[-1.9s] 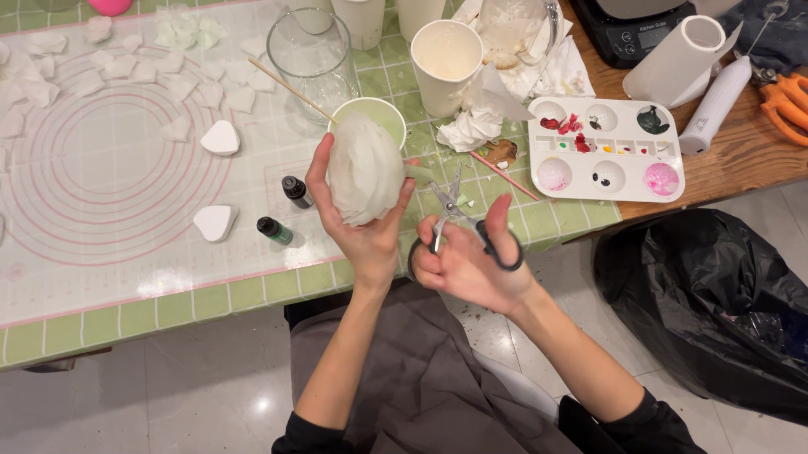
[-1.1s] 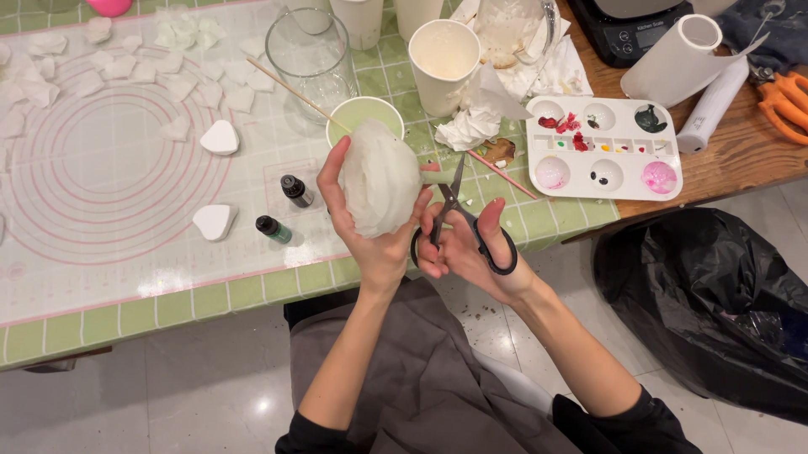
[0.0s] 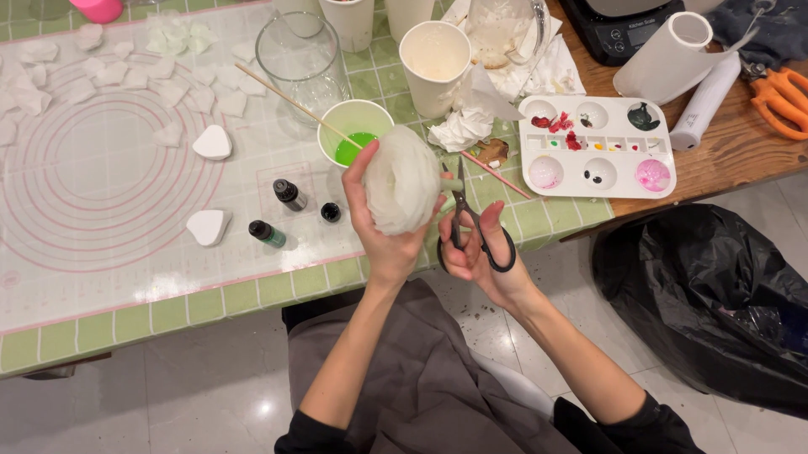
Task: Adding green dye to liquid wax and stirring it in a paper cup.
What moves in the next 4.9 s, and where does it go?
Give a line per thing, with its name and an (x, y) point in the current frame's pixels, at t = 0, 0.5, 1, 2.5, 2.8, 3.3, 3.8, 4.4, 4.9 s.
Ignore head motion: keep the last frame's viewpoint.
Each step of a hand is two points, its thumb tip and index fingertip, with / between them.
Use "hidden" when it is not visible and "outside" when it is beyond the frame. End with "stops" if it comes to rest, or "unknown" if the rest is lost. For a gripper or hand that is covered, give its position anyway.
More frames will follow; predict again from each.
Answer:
white wax flower with green stem: (403, 180) (362, 160) (325, 135) (358, 187) (343, 201) (200, 156) (260, 133) stops
black-handled scissors: (466, 217) (472, 208) (482, 188) (483, 196) stops
left hand: (445, 200)/(379, 143) (415, 181)/(333, 123) (377, 173)/(303, 96) (388, 249)/(330, 135) (375, 267)/(298, 147) (267, 206)/(160, 95) (297, 174)/(241, 90) (304, 178)/(243, 90) (285, 176)/(239, 96)
right hand: (503, 204)/(446, 238) (444, 229)/(466, 202) (500, 212)/(476, 164) (399, 215)/(391, 202) (391, 222)/(389, 207) (353, 221)/(346, 215) (399, 220)/(394, 216) (403, 222)/(396, 215) (410, 199)/(407, 187)

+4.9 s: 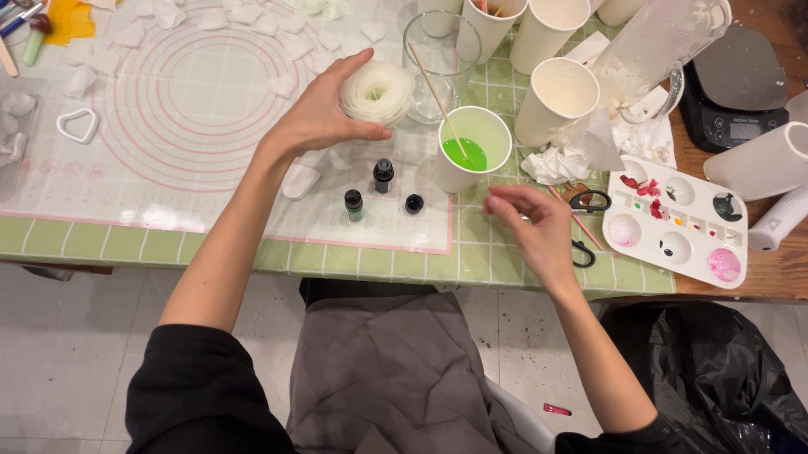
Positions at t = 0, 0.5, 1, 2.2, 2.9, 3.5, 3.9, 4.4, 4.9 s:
white wax flower with green stem: (376, 93) (289, 96) (265, 102) (290, 95) stops
paper cup of green wax: (473, 144) (474, 145) (468, 141) (470, 162) (474, 153) stops
wooden stirring stick: (438, 100) (438, 100) (438, 100) (464, 135) (476, 84) stops
dark dropper bottle with white label: (383, 175) (383, 175) (383, 175) (383, 175) (383, 175) (441, 114) (479, 114) stops
left hand: (385, 141)/(367, 51) (296, 109)/(267, 68) (280, 119)/(236, 103) (472, 135)/(459, 140) (366, 181)/(384, 154) (424, 133)/(433, 106) (465, 115)/(472, 108) stops
right hand: (494, 202)/(491, 191) (465, 193)/(505, 134) (439, 185)/(472, 128) (441, 194)/(475, 134) (447, 189)/(478, 140) (444, 189)/(477, 138) stops

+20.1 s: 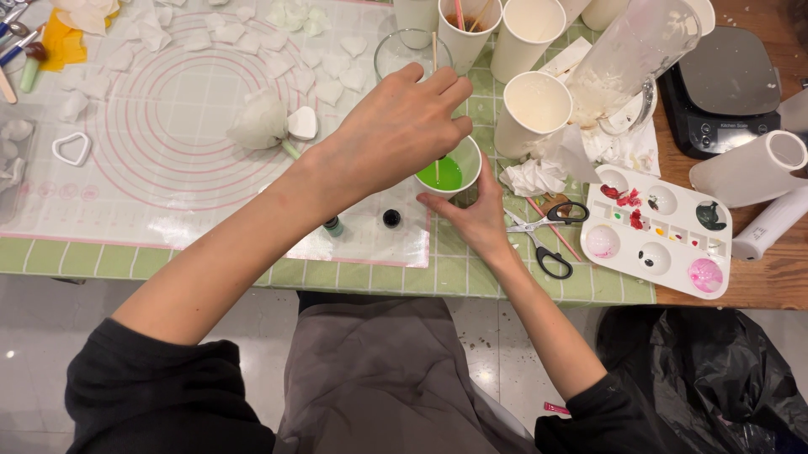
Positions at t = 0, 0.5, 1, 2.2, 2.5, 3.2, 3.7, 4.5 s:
small black bottle cap: (391, 218) (391, 218) (391, 218) (391, 218) (391, 218) (394, 224) (540, 188) (509, 155)
right hand: (421, 198)/(454, 145) (422, 197)/(454, 142) (422, 197)/(453, 144) (425, 200)/(486, 123) (476, 201)/(484, 190) (394, 237)/(400, 217) (541, 201)/(528, 175) (523, 159)/(505, 158)

